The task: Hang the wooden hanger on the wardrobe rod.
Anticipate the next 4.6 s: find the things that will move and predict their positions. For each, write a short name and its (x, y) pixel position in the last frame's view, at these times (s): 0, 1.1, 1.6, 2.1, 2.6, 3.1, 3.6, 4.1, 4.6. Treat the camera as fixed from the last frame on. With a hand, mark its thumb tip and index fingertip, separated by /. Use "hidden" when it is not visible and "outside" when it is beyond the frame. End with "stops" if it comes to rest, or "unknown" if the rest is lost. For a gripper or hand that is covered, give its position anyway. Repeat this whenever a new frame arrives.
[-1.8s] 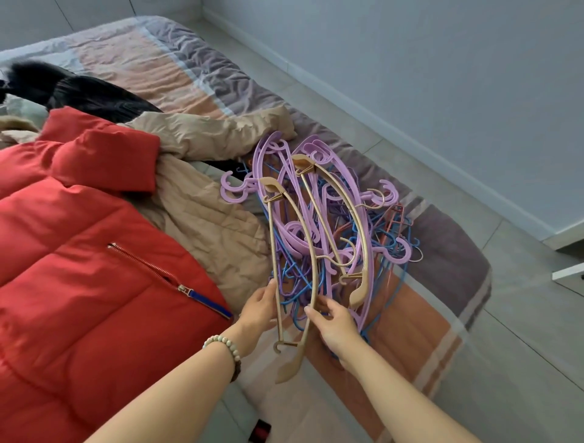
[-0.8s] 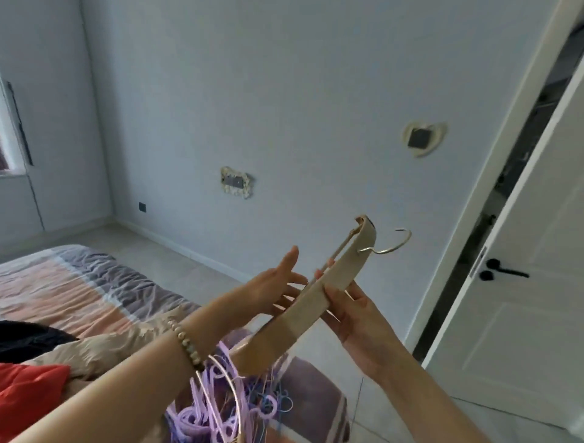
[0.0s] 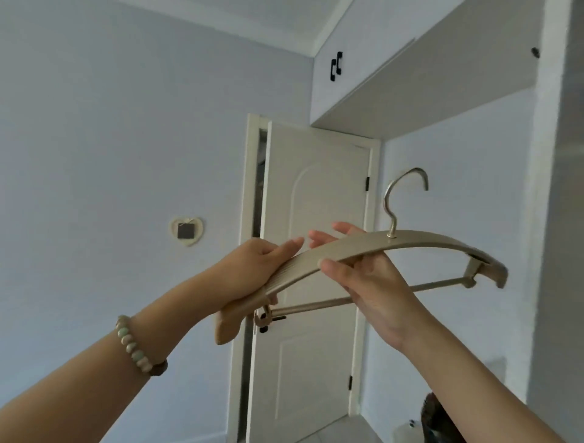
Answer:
wooden hanger with metal hook: (383, 243) outside outside outside outside outside stops
left hand: (304, 235)/(279, 276) outside outside outside outside outside (376, 246)/(345, 207) outside/(38, 408) outside
right hand: (324, 267)/(327, 227) outside outside outside outside outside (411, 230)/(413, 192) (135, 407)/(162, 348) outside

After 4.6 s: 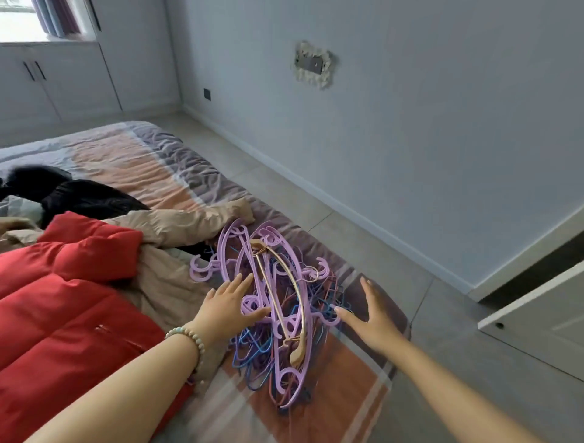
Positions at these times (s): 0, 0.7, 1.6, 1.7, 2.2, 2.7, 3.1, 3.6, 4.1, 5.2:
wooden hanger with metal hook: (292, 281) (295, 283) (319, 229) (344, 210) outside hidden hidden hidden hidden hidden
left hand: (273, 308)/(253, 268) (267, 327)/(254, 302) (292, 267)/(298, 273) (307, 248)/(314, 254) outside unknown
right hand: (333, 307)/(360, 274) (294, 327)/(301, 321) (300, 310)/(303, 290) (322, 276)/(322, 266) outside unknown

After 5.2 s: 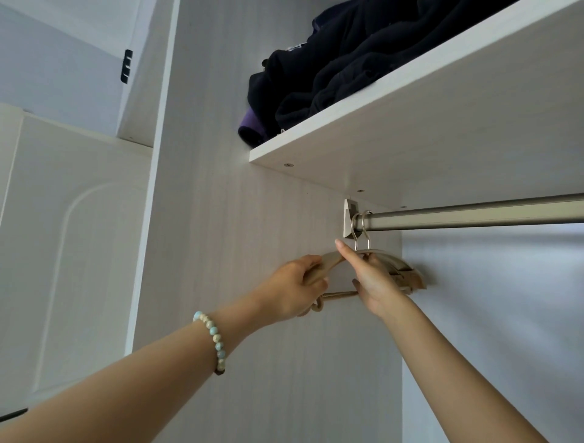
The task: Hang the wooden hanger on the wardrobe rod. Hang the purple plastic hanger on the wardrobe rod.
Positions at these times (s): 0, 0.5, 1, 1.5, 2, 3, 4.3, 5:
wooden hanger with metal hook: (336, 259) (324, 258) (323, 253) stops
wooden hanger with metal hook: (374, 257) (366, 258) (361, 257) (357, 253) (359, 257) hidden hidden hidden
left hand: (327, 275)/(325, 256) (299, 275)/(294, 249) (232, 269)/(235, 243) (242, 278)/(244, 245) (231, 271)/(234, 234) unknown
right hand: (336, 237)/(354, 242) (336, 238)/(367, 246) (306, 254)/(346, 253) (291, 244)/(337, 240) (300, 254)/(341, 243) unknown

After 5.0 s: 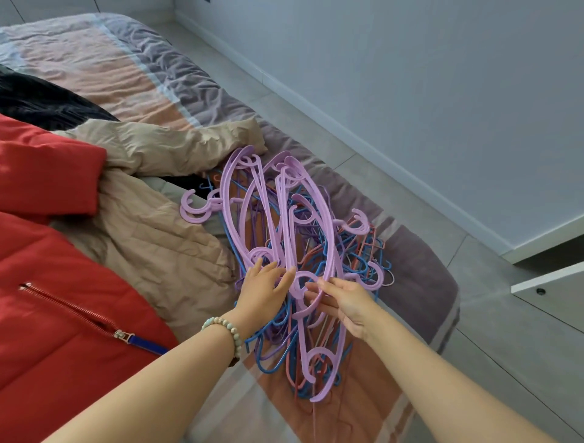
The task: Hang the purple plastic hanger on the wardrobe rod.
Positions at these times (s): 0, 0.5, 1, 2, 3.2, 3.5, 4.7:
purple plastic hanger: (327, 224) (576, 55) hidden hidden hidden hidden hidden
left hand: (294, 267)/(292, 282) (415, 145)/(433, 185) unknown
right hand: (315, 283)/(310, 281) (547, 151)/(517, 134) unknown

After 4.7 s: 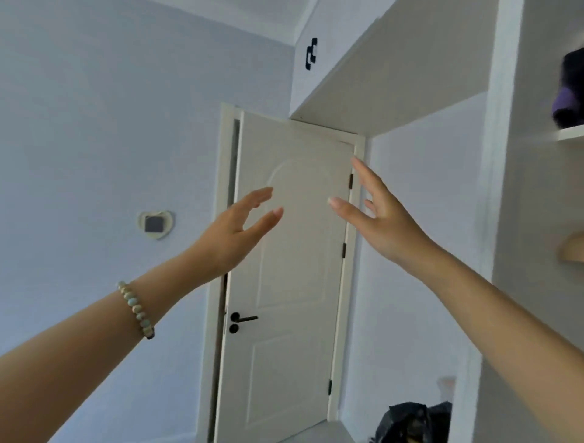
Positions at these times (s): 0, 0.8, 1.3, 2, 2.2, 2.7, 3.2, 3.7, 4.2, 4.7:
purple plastic hanger: hidden outside outside outside outside outside (59, 357) (422, 326) outside outside
left hand: (285, 206)/(276, 187) outside outside outside outside outside outside (289, 312)/(296, 338) outside outside
right hand: (333, 194)/(353, 152) outside outside outside outside outside outside (334, 304)/(327, 300) outside outside

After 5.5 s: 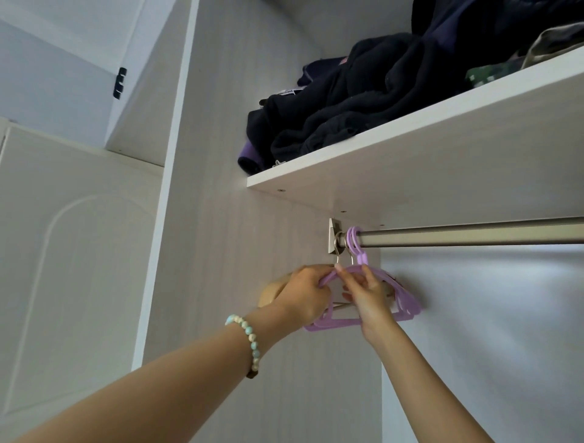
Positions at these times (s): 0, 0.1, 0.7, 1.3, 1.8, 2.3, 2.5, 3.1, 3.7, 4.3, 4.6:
left hand: (322, 286)/(347, 273) (323, 289)/(344, 270) (209, 240)/(220, 221) unknown
right hand: (335, 266)/(350, 261) (331, 269)/(348, 264) (288, 246)/(318, 218) outside unknown

